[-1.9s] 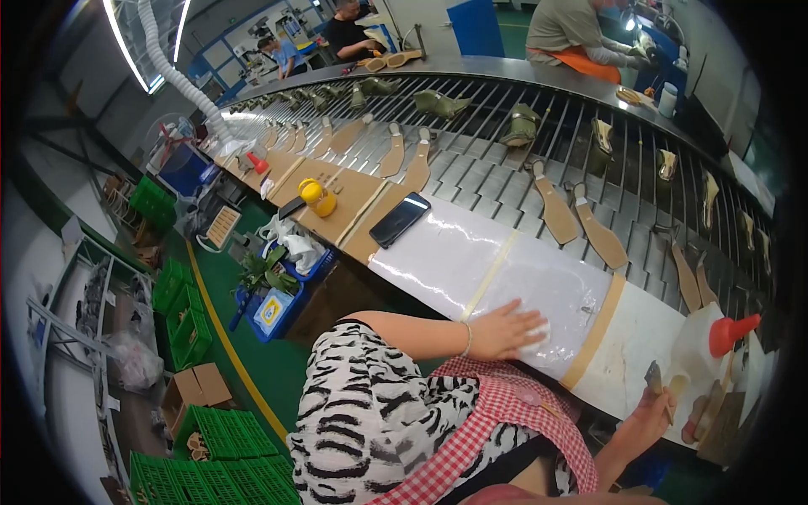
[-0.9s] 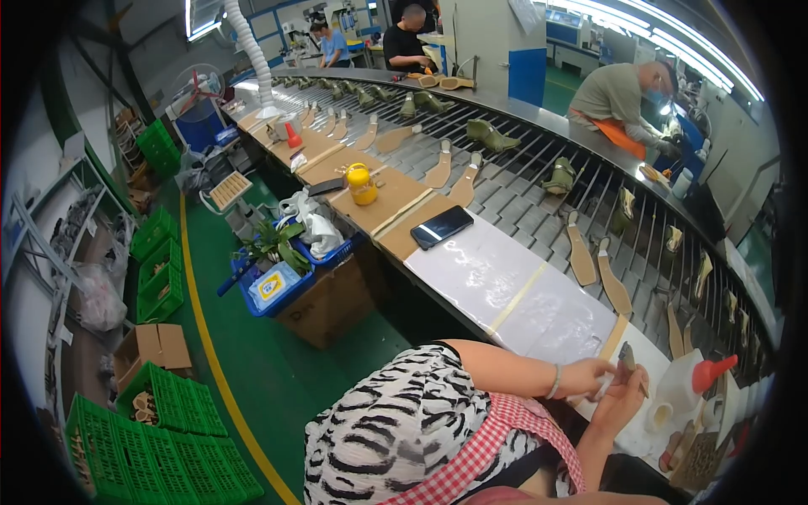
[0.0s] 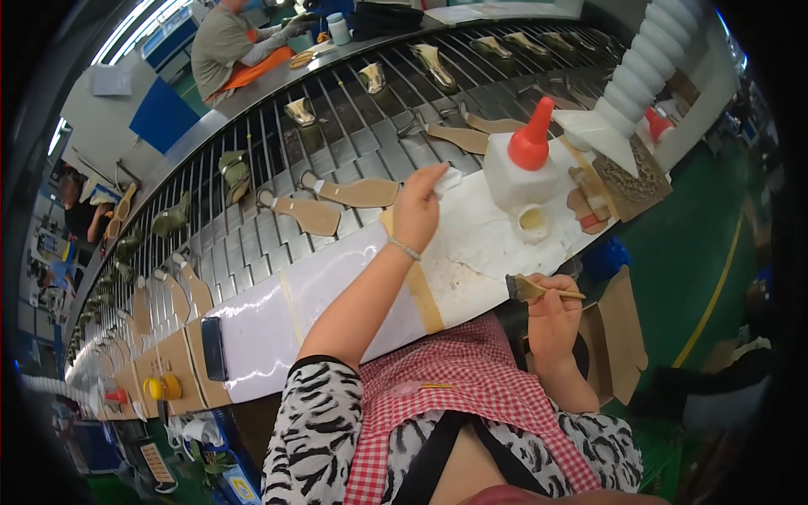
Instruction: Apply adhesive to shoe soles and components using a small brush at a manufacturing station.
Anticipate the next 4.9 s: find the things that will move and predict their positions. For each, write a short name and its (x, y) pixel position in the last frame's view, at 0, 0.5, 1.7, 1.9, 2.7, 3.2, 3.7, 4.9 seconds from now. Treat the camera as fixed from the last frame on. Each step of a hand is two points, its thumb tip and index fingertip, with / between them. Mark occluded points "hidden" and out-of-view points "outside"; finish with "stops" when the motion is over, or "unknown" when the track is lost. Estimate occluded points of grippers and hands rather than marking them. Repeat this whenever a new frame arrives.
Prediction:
small wooden-handled glue brush: (540, 290) (479, 257) (459, 258) (497, 247) (524, 224) (537, 229) (546, 225) (378, 360)
small white wiping cloth: (447, 181) (420, 236) stops
olive green shoe on a last: (235, 173) (235, 173) (308, 305) (311, 323) (314, 288) (322, 296) (327, 320) (367, 345)
left hand: (433, 199)/(444, 173) (324, 190)/(320, 164) (255, 243)/(269, 250) (300, 288)/(299, 279) (309, 291)/(306, 269) (354, 311)/(329, 271) (371, 319)/(326, 275) (391, 353)/(345, 311)
right hand: (552, 292)/(548, 282) (490, 256)/(486, 251) (465, 258)/(465, 249) (508, 255)/(510, 252) (526, 230)/(530, 226) (542, 225)/(540, 225) (559, 226)/(552, 228) (380, 365)/(376, 357)

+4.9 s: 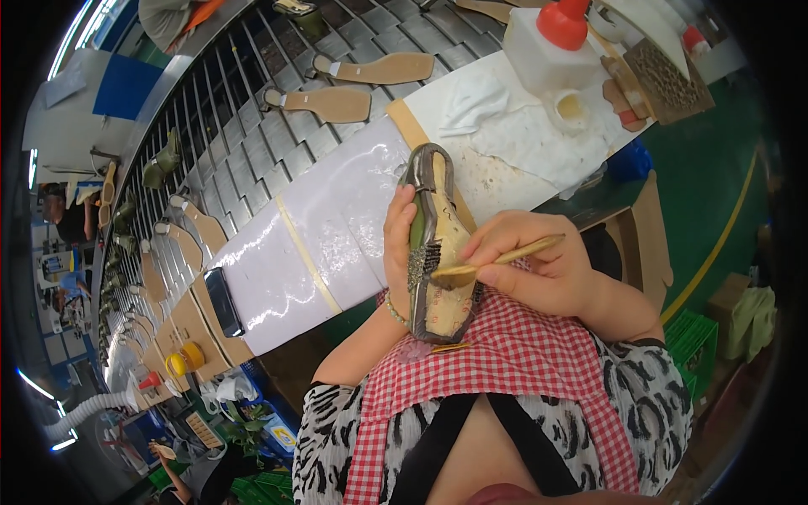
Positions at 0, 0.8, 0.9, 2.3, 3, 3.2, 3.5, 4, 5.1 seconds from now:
small wooden-handled glue brush: (486, 264) (515, 215) (516, 209) (482, 247) (463, 240) (479, 226) (462, 199) (441, 148) (410, 130)
olive green shoe on a last: (437, 246) (356, 202) (358, 200) hidden (417, 234) (329, 219) (229, 144) (227, 43) (249, 52)
olive green shoe on a last: (162, 162) (162, 162) (162, 162) (162, 162) (162, 162) (162, 162) (162, 162) (162, 162) (169, 140)
left hand: (469, 252)/(408, 205) (367, 234)/(360, 187) (354, 228)/(354, 182) unknown
right hand: (488, 271)/(483, 261) (522, 221)/(511, 200) (523, 216)/(513, 195) (480, 261)/(479, 250) (472, 252)/(465, 239) (493, 232)/(485, 225) (471, 204)/(465, 196) (447, 149)/(445, 143) (406, 132)/(416, 120)

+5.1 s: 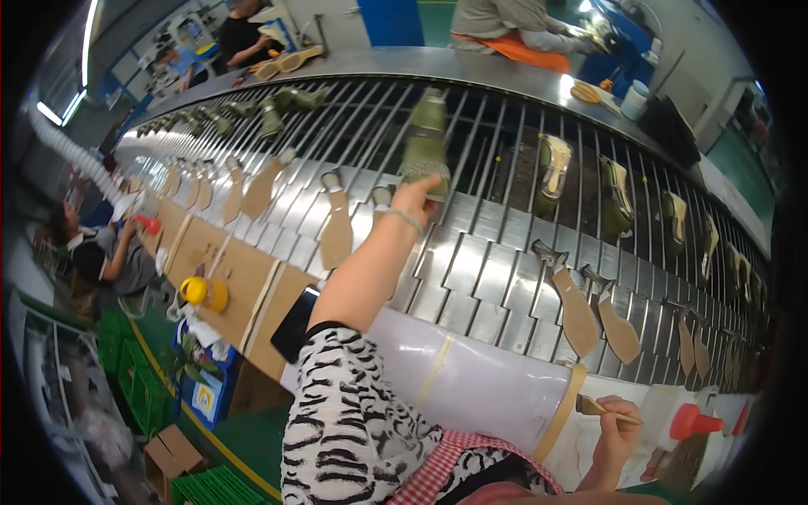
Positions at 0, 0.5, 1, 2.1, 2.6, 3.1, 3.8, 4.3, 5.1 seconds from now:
small wooden-handled glue brush: (603, 410) (594, 453) (640, 460) (633, 451) (642, 457) outside outside outside outside
olive green shoe on a last: (425, 144) (472, 383) (441, 386) (494, 415) (499, 461) (504, 478) (499, 478) (481, 462) (503, 479)
left hand: (430, 172)/(423, 172) (502, 320)/(498, 301) (449, 390)/(442, 339) (500, 427)/(511, 378) (515, 463)/(521, 415) (503, 466)/(514, 450) (500, 467)/(511, 452) (496, 468)/(519, 440) outside/(516, 472)
right hand: (603, 413)/(609, 406) (598, 459)/(606, 450) (643, 465)/(646, 463) (639, 453)/(638, 449) (645, 466)/(642, 461) outside outside outside outside

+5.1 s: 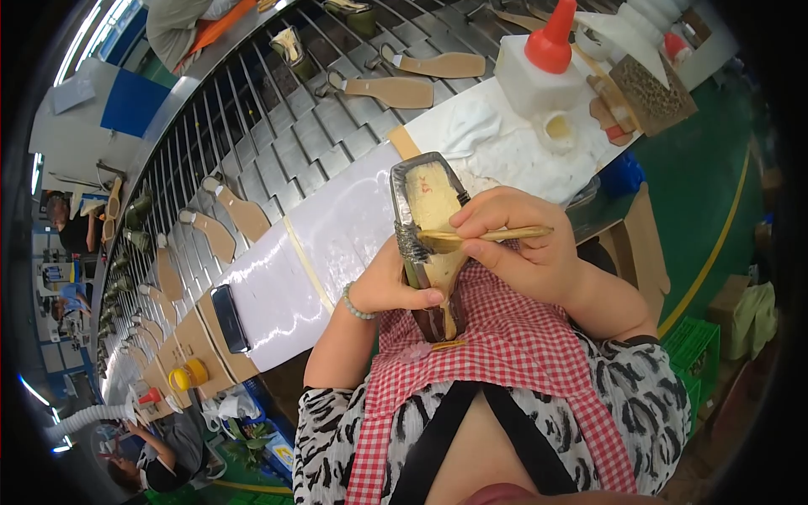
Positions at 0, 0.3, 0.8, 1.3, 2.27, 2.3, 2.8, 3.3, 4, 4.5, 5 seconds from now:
small wooden-handled glue brush: (477, 236) (487, 228) (486, 230) (477, 253) (447, 174) (443, 172) (437, 172) (436, 217) (424, 220) (422, 225) (418, 227)
olive green shoe on a last: (432, 246) (439, 247) (439, 251) (436, 247) (223, 113) (222, 109) (241, 96) stops
left hand: (440, 298)/(450, 232) (445, 303)/(456, 235) (448, 307)/(457, 237) (440, 303)/(454, 234) (225, 109)/(215, 102) (227, 105)/(215, 99) (235, 109)/(224, 110) (291, 216)/(278, 201) (297, 215)/(294, 215) (292, 217)/(291, 217) (290, 219)/(288, 219)
right hand: (474, 245)/(470, 234) (486, 242)/(481, 233) (485, 245)/(481, 231) (480, 257)/(475, 250) (451, 175)/(450, 167) (448, 173)/(448, 166) (437, 170)/(441, 163) (438, 217)/(438, 209) (428, 218)/(424, 213) (423, 226)/(420, 219) (419, 227)/(417, 220)

